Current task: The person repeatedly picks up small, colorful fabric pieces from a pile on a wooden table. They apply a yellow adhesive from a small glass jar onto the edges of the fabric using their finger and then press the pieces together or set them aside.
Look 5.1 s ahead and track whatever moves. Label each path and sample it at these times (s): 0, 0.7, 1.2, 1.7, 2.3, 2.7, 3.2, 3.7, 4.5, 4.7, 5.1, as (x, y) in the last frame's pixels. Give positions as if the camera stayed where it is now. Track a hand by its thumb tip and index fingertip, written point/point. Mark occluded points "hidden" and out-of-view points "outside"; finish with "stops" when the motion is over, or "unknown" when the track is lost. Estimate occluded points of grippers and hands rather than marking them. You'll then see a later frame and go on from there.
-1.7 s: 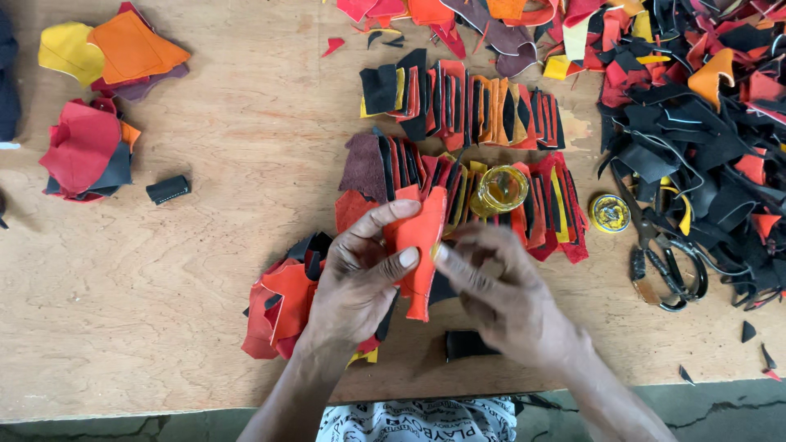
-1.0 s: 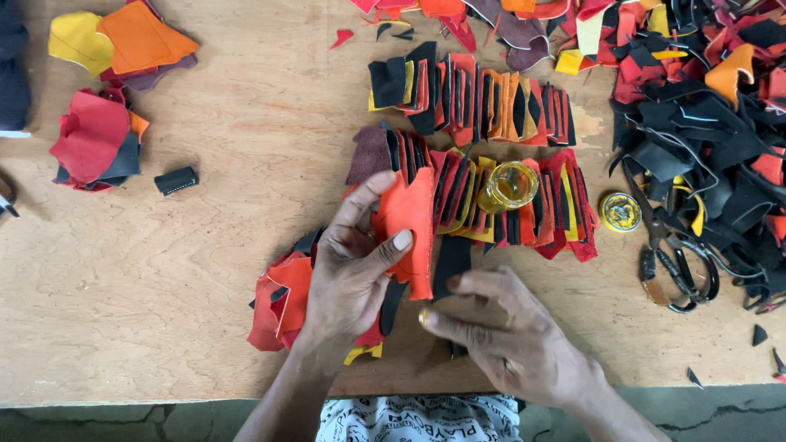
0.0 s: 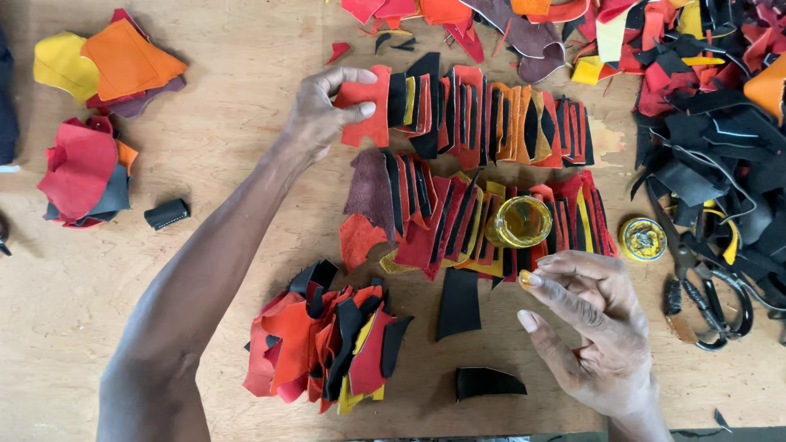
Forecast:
orange-red leather piece: (367, 106) (385, 102) (405, 128) stops
wide black leather piece: (458, 304) (458, 304) (479, 305) (501, 305) (472, 225) (493, 233) (492, 235) (490, 215) (481, 211) (482, 222) (477, 254)
left hand: (372, 112)/(372, 81) (374, 103)/(378, 67) (463, 308)/(480, 298) (466, 302)/(499, 300) (454, 242)/(469, 200) (467, 254)/(496, 184) (464, 255)/(489, 183) (469, 242)/(487, 159) (457, 223)/(470, 148) (453, 234)/(473, 166) (450, 262)/(473, 194)
right hand: (525, 320)/(534, 281) (545, 299)/(549, 254) (557, 279)/(529, 221) (558, 255)/(519, 217) (628, 257)/(691, 209) (503, 308)/(587, 179) (494, 307)/(550, 187) (494, 299)/(511, 237) (496, 309)/(479, 289) (508, 282)/(494, 254) (513, 246)/(522, 203)

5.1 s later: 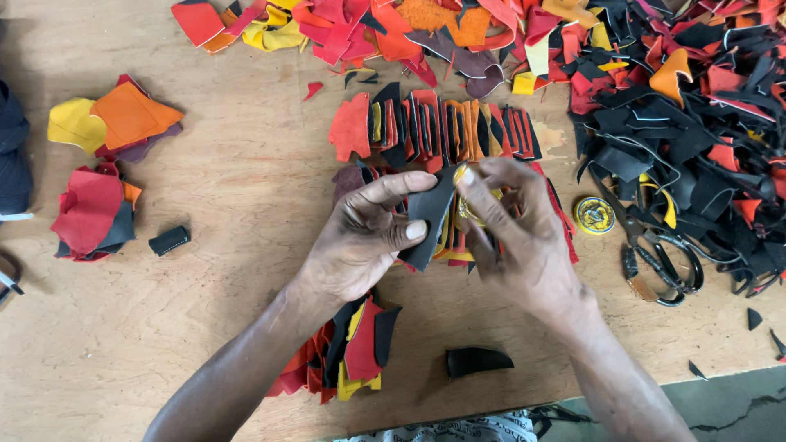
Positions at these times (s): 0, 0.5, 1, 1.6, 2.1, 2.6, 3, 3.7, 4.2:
wide black leather piece: (429, 217) (422, 199) (365, 130) (348, 131) stops
red squarish leather piece: (361, 343) (361, 343) (361, 343) (361, 343) (361, 343) (361, 343) (371, 355) (385, 337) (406, 255)
curved triangular black leather piece: (384, 334) (384, 334) (384, 334) (384, 334) (384, 334) (384, 334) (384, 332) (432, 288) (467, 223)
left hand: (415, 236)/(426, 183) (411, 222)/(420, 172) (369, 187)/(356, 155) (352, 145)/(353, 127) (354, 146)/(354, 124) (341, 160)/(334, 131) (371, 348)/(372, 315) (375, 334)/(389, 307) (405, 237)/(413, 204)
right hand: (467, 224)/(457, 178) (452, 262)/(434, 218) (473, 261)/(471, 221) (468, 247)/(465, 206) (466, 247)/(464, 206) (445, 280)/(451, 224) (398, 334)/(396, 267) (461, 281)/(470, 230) (500, 236)/(530, 181)

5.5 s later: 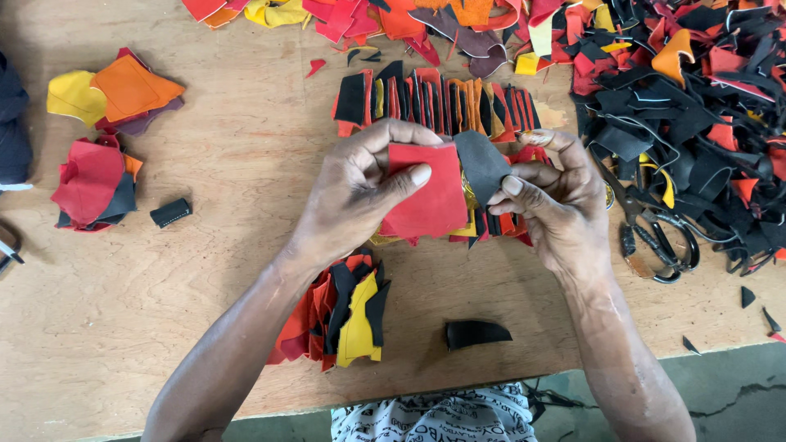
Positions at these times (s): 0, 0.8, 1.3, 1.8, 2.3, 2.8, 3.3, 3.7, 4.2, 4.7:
red squarish leather piece: (425, 190) (406, 217) (416, 300) (419, 256) (417, 206) (415, 212) (413, 194) (417, 193) (412, 190) (415, 210)
curved triangular black leather piece: (481, 166) (419, 160) (452, 286) (446, 269) stops
left hand: (429, 173)/(433, 144) (414, 212)/(423, 180) (427, 307)/(441, 285) (430, 255)/(437, 223) (416, 223)/(415, 177) (411, 220)/(415, 171) (406, 197)/(409, 149) (411, 196)/(412, 147) (408, 192)/(409, 144) (414, 212)/(417, 162)
right hand: (510, 180)/(528, 137) (511, 227)/(490, 190) (509, 227)/(479, 197) (524, 234)/(499, 196) (497, 255)/(521, 174) (446, 279)/(460, 179) (443, 276)/(437, 207) (445, 265)/(438, 204) (456, 287)/(425, 266) (462, 213)/(451, 163)

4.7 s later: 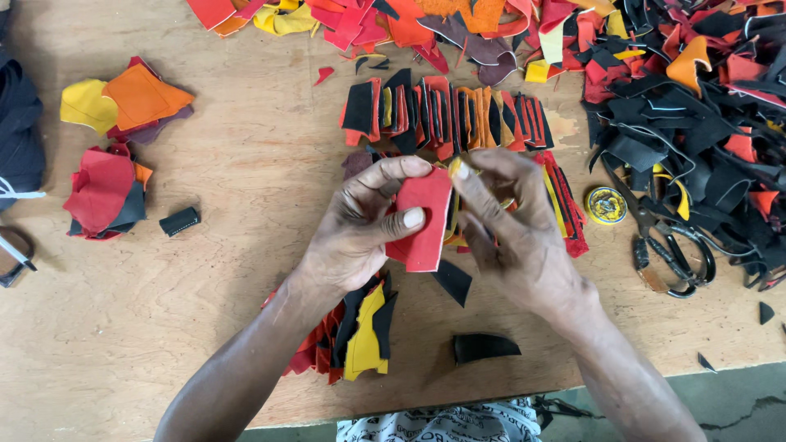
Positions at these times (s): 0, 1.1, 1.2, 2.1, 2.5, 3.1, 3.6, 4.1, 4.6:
red squarish leather piece: (420, 221) (357, 121) (357, 120) (354, 112) stops
curved triangular black leather piece: (453, 281) (453, 281) (453, 281) (453, 281) (463, 291) (479, 275) (454, 203) (464, 193) (460, 197)
left hand: (418, 222)/(422, 172) (330, 146)/(341, 135) (332, 143)/(344, 131) (341, 128)/(357, 116) (434, 278)/(455, 269) (468, 279)/(475, 271) (445, 222)/(445, 195) (454, 225)/(461, 172) (450, 229)/(456, 173)
right hand: (467, 222)/(456, 174) (496, 261)/(491, 234) (499, 251)/(494, 225) (516, 230)/(510, 168) (532, 244)/(501, 193) (517, 237)/(493, 192) (524, 235)/(519, 200) (483, 267)/(500, 162) (476, 269)/(488, 166)

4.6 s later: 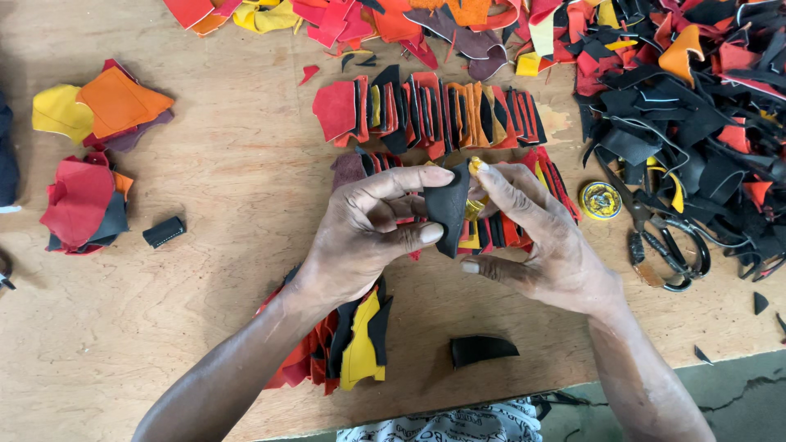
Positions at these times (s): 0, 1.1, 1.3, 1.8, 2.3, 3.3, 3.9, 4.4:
curved triangular black leather piece: (447, 206) (436, 190) (446, 195) (450, 203) (409, 188) (354, 132) (344, 129) (344, 129)
left hand: (439, 236)/(444, 177) (429, 221)/(431, 160) (431, 230)/(437, 167) (439, 231)/(445, 168) (405, 201)/(394, 162) (355, 141)/(353, 117) (348, 145)/(345, 121) (328, 317)/(290, 262)
right hand: (468, 275)/(477, 171) (477, 282)/(444, 256) (494, 255)/(459, 220) (485, 238)/(468, 189) (456, 289)/(438, 249) (475, 236)/(491, 159) (456, 265)/(470, 187) (399, 340)/(402, 258)

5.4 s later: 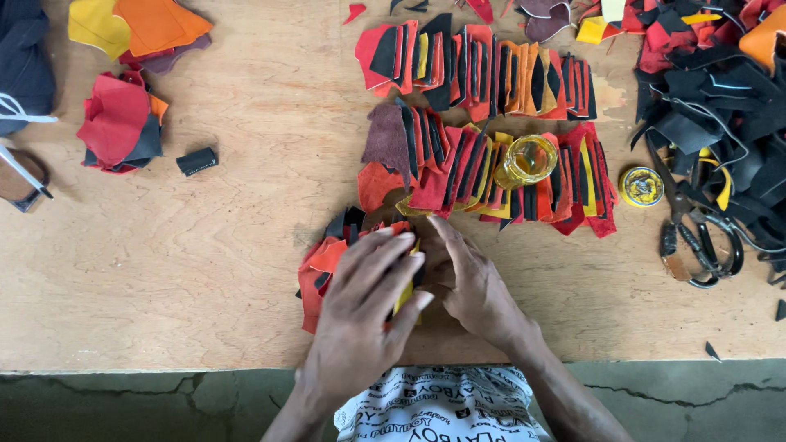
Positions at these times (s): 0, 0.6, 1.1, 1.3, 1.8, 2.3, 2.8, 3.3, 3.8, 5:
pointed black leather piece: hidden (434, 273) (442, 254) (435, 245) (429, 232) (430, 228) (426, 221) (429, 230) (433, 233) (433, 220)
left hand: (421, 297)/(410, 251) (419, 287)/(406, 224) (435, 263)/(430, 236) (421, 251)/(426, 236) (416, 244)/(420, 220) (420, 240)/(404, 199) (412, 232)/(417, 215) (425, 247)/(424, 215) (423, 249)/(427, 207) (419, 241)/(419, 199)
right hand: (435, 285)/(436, 213) (457, 260)/(444, 206) (505, 255)/(502, 186) (559, 227)/(549, 165) (555, 219)/(538, 171) (550, 226)/(545, 178) (556, 225)/(611, 174) (463, 287)/(472, 198) (460, 290)/(474, 198) (481, 273)/(450, 246)

